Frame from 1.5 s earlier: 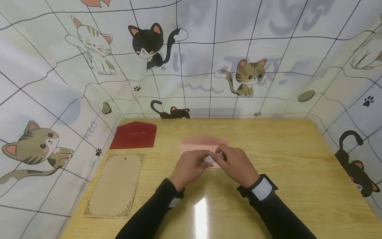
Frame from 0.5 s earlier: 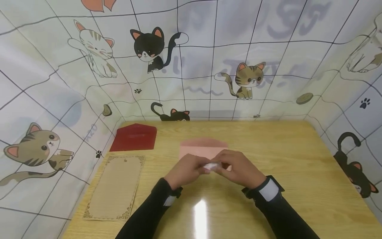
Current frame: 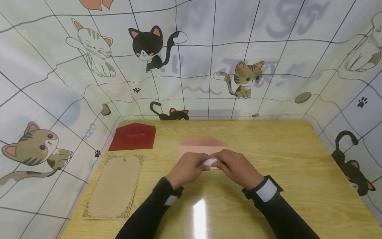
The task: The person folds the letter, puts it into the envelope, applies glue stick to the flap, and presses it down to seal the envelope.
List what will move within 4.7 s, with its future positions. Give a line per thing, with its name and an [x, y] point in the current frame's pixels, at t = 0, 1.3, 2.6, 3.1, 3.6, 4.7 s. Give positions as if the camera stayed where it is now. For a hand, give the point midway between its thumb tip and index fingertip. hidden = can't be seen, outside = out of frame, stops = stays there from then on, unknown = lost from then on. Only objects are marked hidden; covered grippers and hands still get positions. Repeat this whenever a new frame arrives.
white glue stick: [208, 162] [200, 160] [201, 151] [205, 151] [210, 158] [206, 154]
clear glue stick cap: hidden [240, 157] [256, 162] stops
left hand: [213, 166] [205, 163] [205, 151] [208, 151] [214, 155] [209, 151]
right hand: [214, 163] [236, 154] [213, 162] [213, 160] [215, 160] [215, 158]

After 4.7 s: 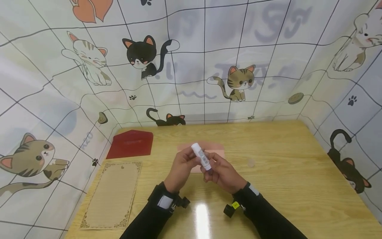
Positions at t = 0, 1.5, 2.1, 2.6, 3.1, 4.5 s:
white glue stick: [202, 157] [200, 153] [210, 144] [200, 144] [197, 145] [202, 146]
left hand: [205, 154] [203, 150] [201, 154] [192, 171] [193, 168] [192, 167]
right hand: [211, 161] [211, 157] [211, 146] [202, 146] [200, 147] [205, 147]

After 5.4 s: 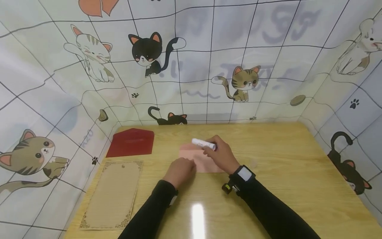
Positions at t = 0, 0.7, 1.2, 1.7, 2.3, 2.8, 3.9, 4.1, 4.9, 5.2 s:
white glue stick: [204, 144] [208, 158] [210, 159] [206, 156] [206, 156] [207, 158] [208, 160] [208, 160] [207, 157] [206, 157]
left hand: [196, 169] [212, 157] [214, 160] [209, 154] stops
right hand: [207, 146] [213, 164] [213, 169] [213, 163] [214, 166] [213, 164] [212, 165] [214, 168] [246, 153] [244, 158]

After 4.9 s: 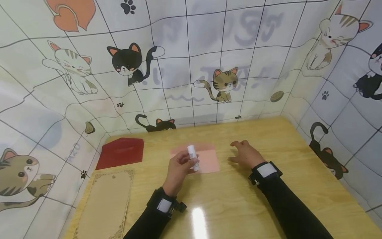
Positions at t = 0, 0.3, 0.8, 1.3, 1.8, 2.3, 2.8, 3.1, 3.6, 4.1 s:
white glue stick: [193, 158] [193, 158] [195, 159] [200, 161] [201, 164] [203, 162] [209, 159] [230, 151] [236, 156] [237, 155]
clear glue stick cap: hidden hidden [230, 157] [209, 154] [206, 158] [208, 157] [211, 155] [229, 143] [234, 149] [234, 149]
left hand: [198, 156] [198, 157] [200, 157] [206, 161] [208, 164] [209, 164] [208, 163] [204, 164] [192, 161] [188, 150]
right hand: [232, 151] [231, 156] [227, 156] [209, 156] [208, 159] [207, 160] [209, 161] [227, 149] [235, 151] [208, 148]

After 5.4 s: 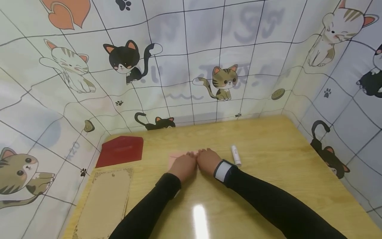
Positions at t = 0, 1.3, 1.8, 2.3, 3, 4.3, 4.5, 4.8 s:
pink envelope: [194, 161] [197, 162] [197, 162] [196, 162] [192, 166] [193, 144] stops
left hand: [196, 160] [190, 162] [194, 162] [193, 161] [191, 182] [109, 178] [103, 188] [101, 195]
right hand: [203, 159] [209, 158] [207, 159] [202, 157] [211, 180] [206, 180] [204, 184] [204, 183]

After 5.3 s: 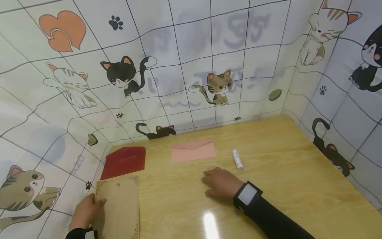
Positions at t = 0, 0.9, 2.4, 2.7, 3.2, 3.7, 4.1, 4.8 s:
tan letter paper with ornate border: [117, 211] [199, 169] [203, 172] [201, 172] [198, 172] [199, 172] [194, 172] [205, 179]
left hand: [106, 199] [183, 153] [181, 158] [186, 157] [192, 162] [182, 157] [181, 157] [200, 166]
right hand: [206, 186] [208, 159] [222, 151] [216, 153] [196, 162] [217, 160] [210, 160] [201, 167]

